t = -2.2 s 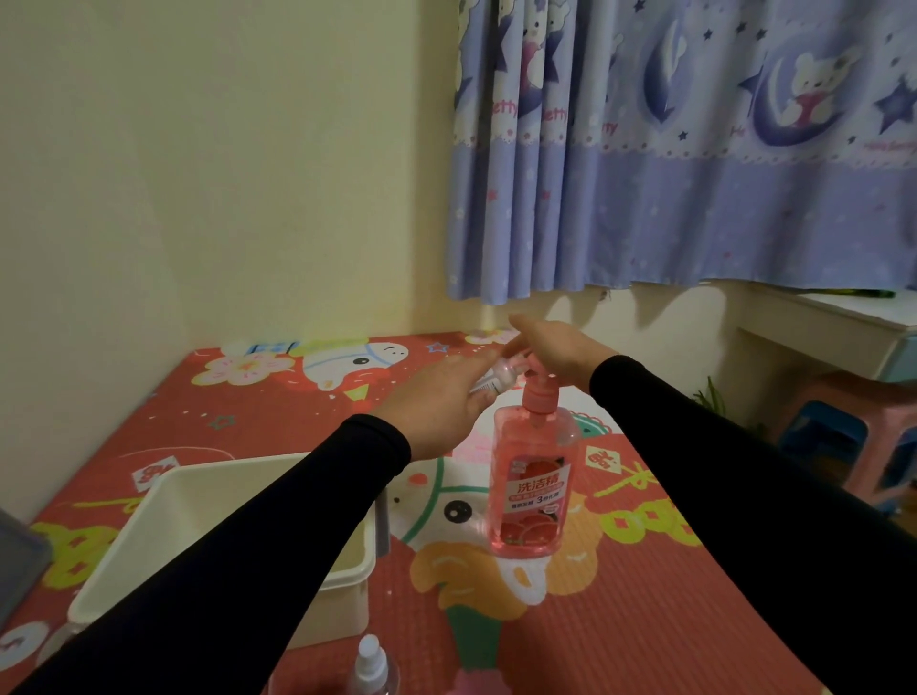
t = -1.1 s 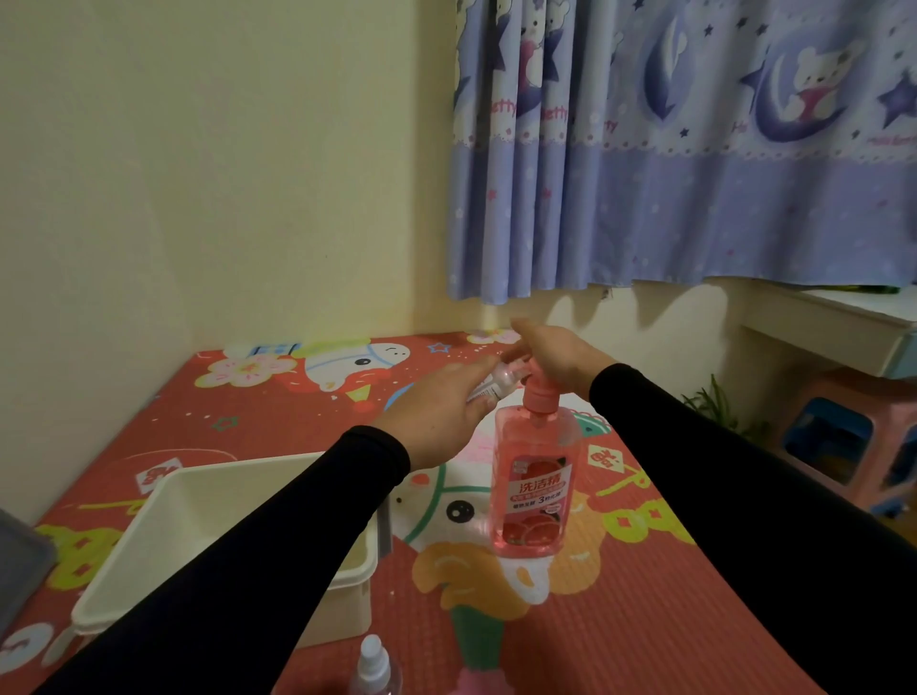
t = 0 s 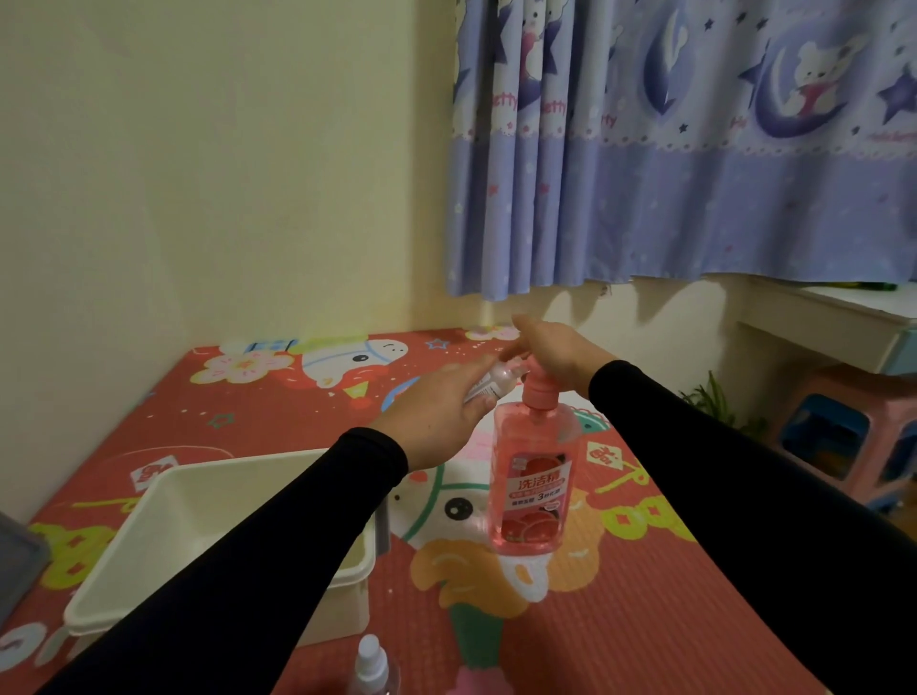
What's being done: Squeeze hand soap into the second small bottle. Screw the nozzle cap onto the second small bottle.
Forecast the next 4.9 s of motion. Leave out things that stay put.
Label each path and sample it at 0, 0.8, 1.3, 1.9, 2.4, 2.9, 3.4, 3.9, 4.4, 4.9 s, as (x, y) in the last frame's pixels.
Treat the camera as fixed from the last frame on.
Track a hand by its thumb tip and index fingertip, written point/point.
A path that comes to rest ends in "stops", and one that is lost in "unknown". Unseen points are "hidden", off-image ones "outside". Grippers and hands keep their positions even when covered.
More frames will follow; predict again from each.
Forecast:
small clear bottle with white label: (490, 384) (481, 381) (455, 392) (341, 436) (146, 550) (13, 642) (42, 636) (124, 617) (182, 618) (207, 613)
white spray nozzle cap with tube: hidden hidden hidden outside outside outside outside (305, 466) (364, 390) (313, 432)
left hand: (496, 388)/(505, 344) (494, 386)/(496, 362) (468, 398)/(467, 370) (362, 444)/(348, 412) (181, 545)/(156, 504) (60, 617)/(9, 592) (83, 634)/(54, 581) (151, 614)/(129, 565) (207, 629)/(189, 579) (230, 620)/(218, 563)
right hand: (516, 312)/(502, 357) (537, 276)/(530, 316) (531, 269)/(534, 306) (492, 340)/(490, 375) (302, 584)/(318, 528) outside outside (279, 499)/(270, 464) (353, 393)/(336, 383) (296, 447)/(295, 422)

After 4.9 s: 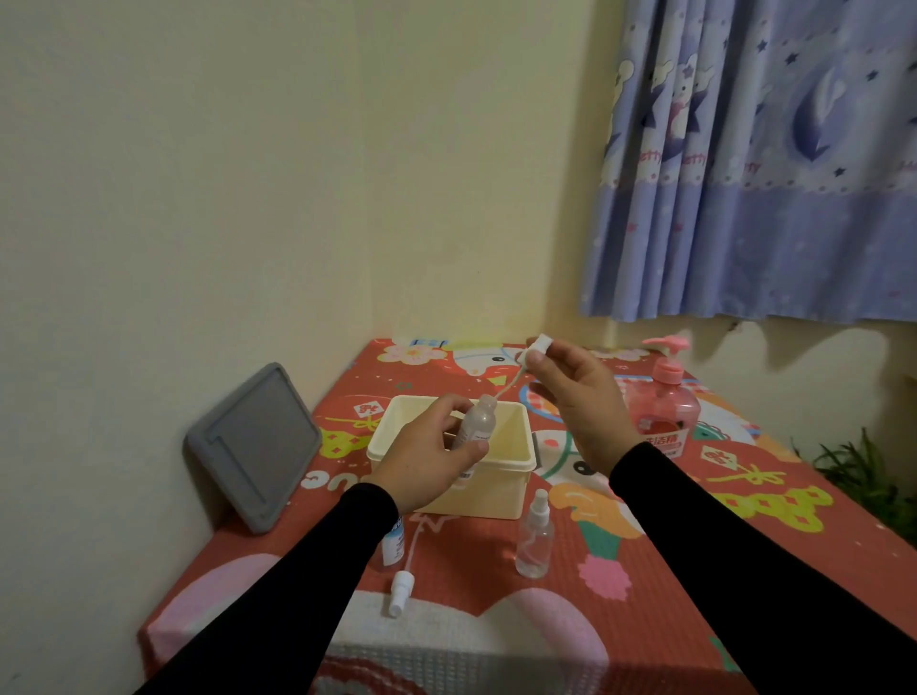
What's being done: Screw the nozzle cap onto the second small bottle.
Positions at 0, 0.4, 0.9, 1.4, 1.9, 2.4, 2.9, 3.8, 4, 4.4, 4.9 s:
white spray nozzle cap with tube: (534, 351) (509, 379) (509, 378) (513, 377) (524, 381) (514, 381) (506, 382) stops
left hand: (487, 437)/(479, 411) (497, 432)/(491, 407) (492, 424)/(505, 405) (501, 422)/(501, 395) (512, 425)/(507, 396) (510, 427)/(502, 393) (502, 427)/(493, 397) stops
right hand: (532, 352)/(524, 345) (507, 384)/(494, 376) (509, 386)/(491, 376) (505, 382)/(500, 390) (496, 373)/(498, 370) (506, 379)/(498, 387) (499, 385)/(500, 395) (488, 381)/(500, 390) (494, 377)/(486, 385) (484, 383)/(518, 399) (490, 386)/(502, 389)

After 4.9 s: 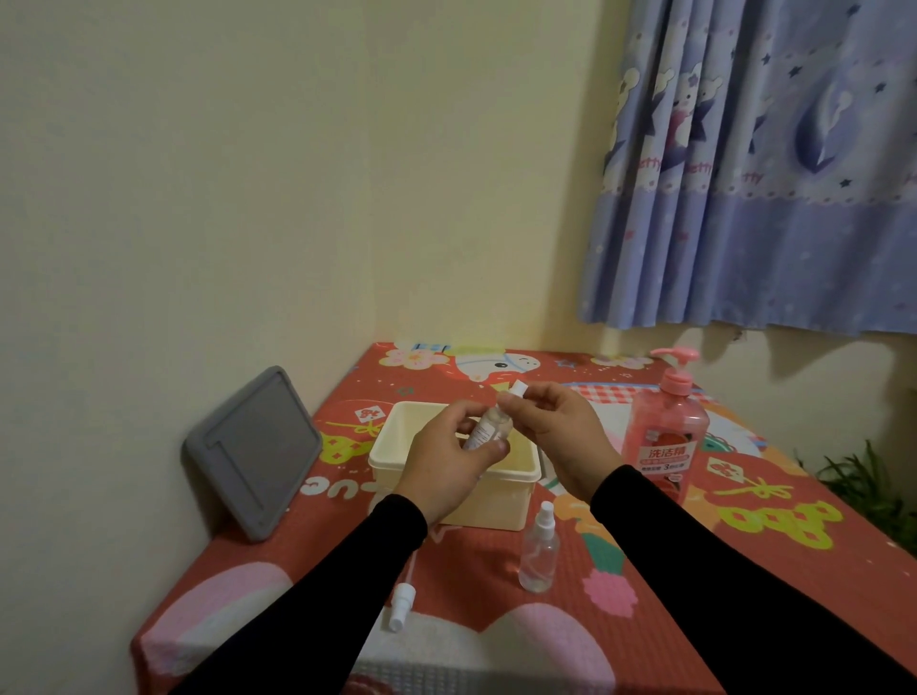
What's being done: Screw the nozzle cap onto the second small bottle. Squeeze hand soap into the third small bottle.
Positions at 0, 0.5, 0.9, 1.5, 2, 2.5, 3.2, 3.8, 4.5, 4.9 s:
small clear bottle with white label: (487, 434) (491, 447) (487, 442) (482, 455) (473, 518) (484, 539) (483, 548) stops
white spray nozzle cap with tube: (513, 393) (508, 392) (502, 393) (494, 408) (476, 471) (487, 497) (486, 500) (486, 500) (486, 500) hidden
small clear bottle with blue label: (394, 558) (394, 558) (394, 558) (394, 558) (394, 558) (394, 558) (390, 545) (382, 486) (557, 373) (611, 371)
left hand: (508, 436)/(498, 411) (501, 436)/(512, 433) (503, 440)/(495, 435) (500, 455)/(488, 448) (491, 514)/(484, 493) (500, 533)/(496, 517) (412, 502)/(388, 460) (404, 492)/(388, 477) (570, 385)/(542, 364) (615, 390)/(603, 366)
right hand: (496, 396)/(508, 398) (503, 398)/(490, 394) (492, 400)/(495, 401) (484, 413)/(480, 412) (522, 439)/(522, 422) (532, 470)/(535, 439) (525, 455)/(534, 426) (532, 430)/(541, 402) (634, 335)/(642, 324) (677, 293)/(678, 328)

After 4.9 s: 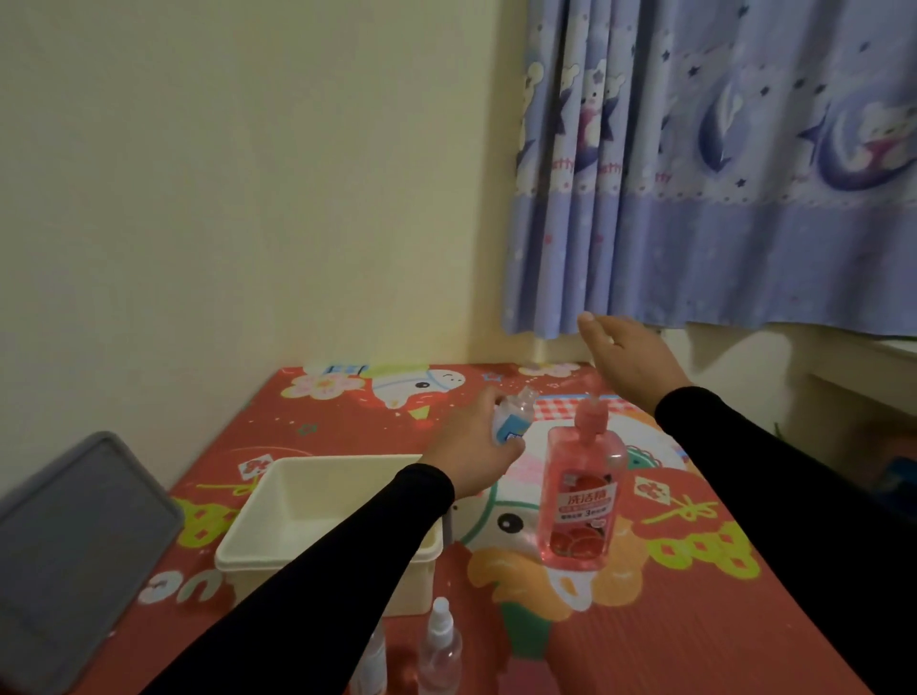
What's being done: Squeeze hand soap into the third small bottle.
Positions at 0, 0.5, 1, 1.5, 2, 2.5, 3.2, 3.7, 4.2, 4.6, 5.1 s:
small clear bottle with blue label: (512, 420) (545, 402) (547, 411) (547, 404) (546, 400) (547, 399) (544, 410) (545, 408) (546, 406) (549, 397) (549, 395)
left hand: (522, 435)/(509, 404) (550, 411)/(546, 377) (552, 421)/(549, 376) (554, 411)/(548, 364) (555, 409)/(542, 368) (555, 407)/(544, 372) (555, 419)/(542, 380) (554, 418)/(541, 376) (555, 416)/(543, 374) (553, 407)/(544, 366) (554, 404)/(544, 364)
right hand: (585, 315)/(590, 352) (582, 326)/(578, 369) (562, 375)/(560, 392) (565, 364)/(561, 384) (564, 357)/(560, 380) (568, 355)/(568, 378) (564, 367)/(557, 383) (561, 369)/(555, 387) (563, 361)/(554, 383) (568, 353)/(562, 376) (572, 351)/(567, 374)

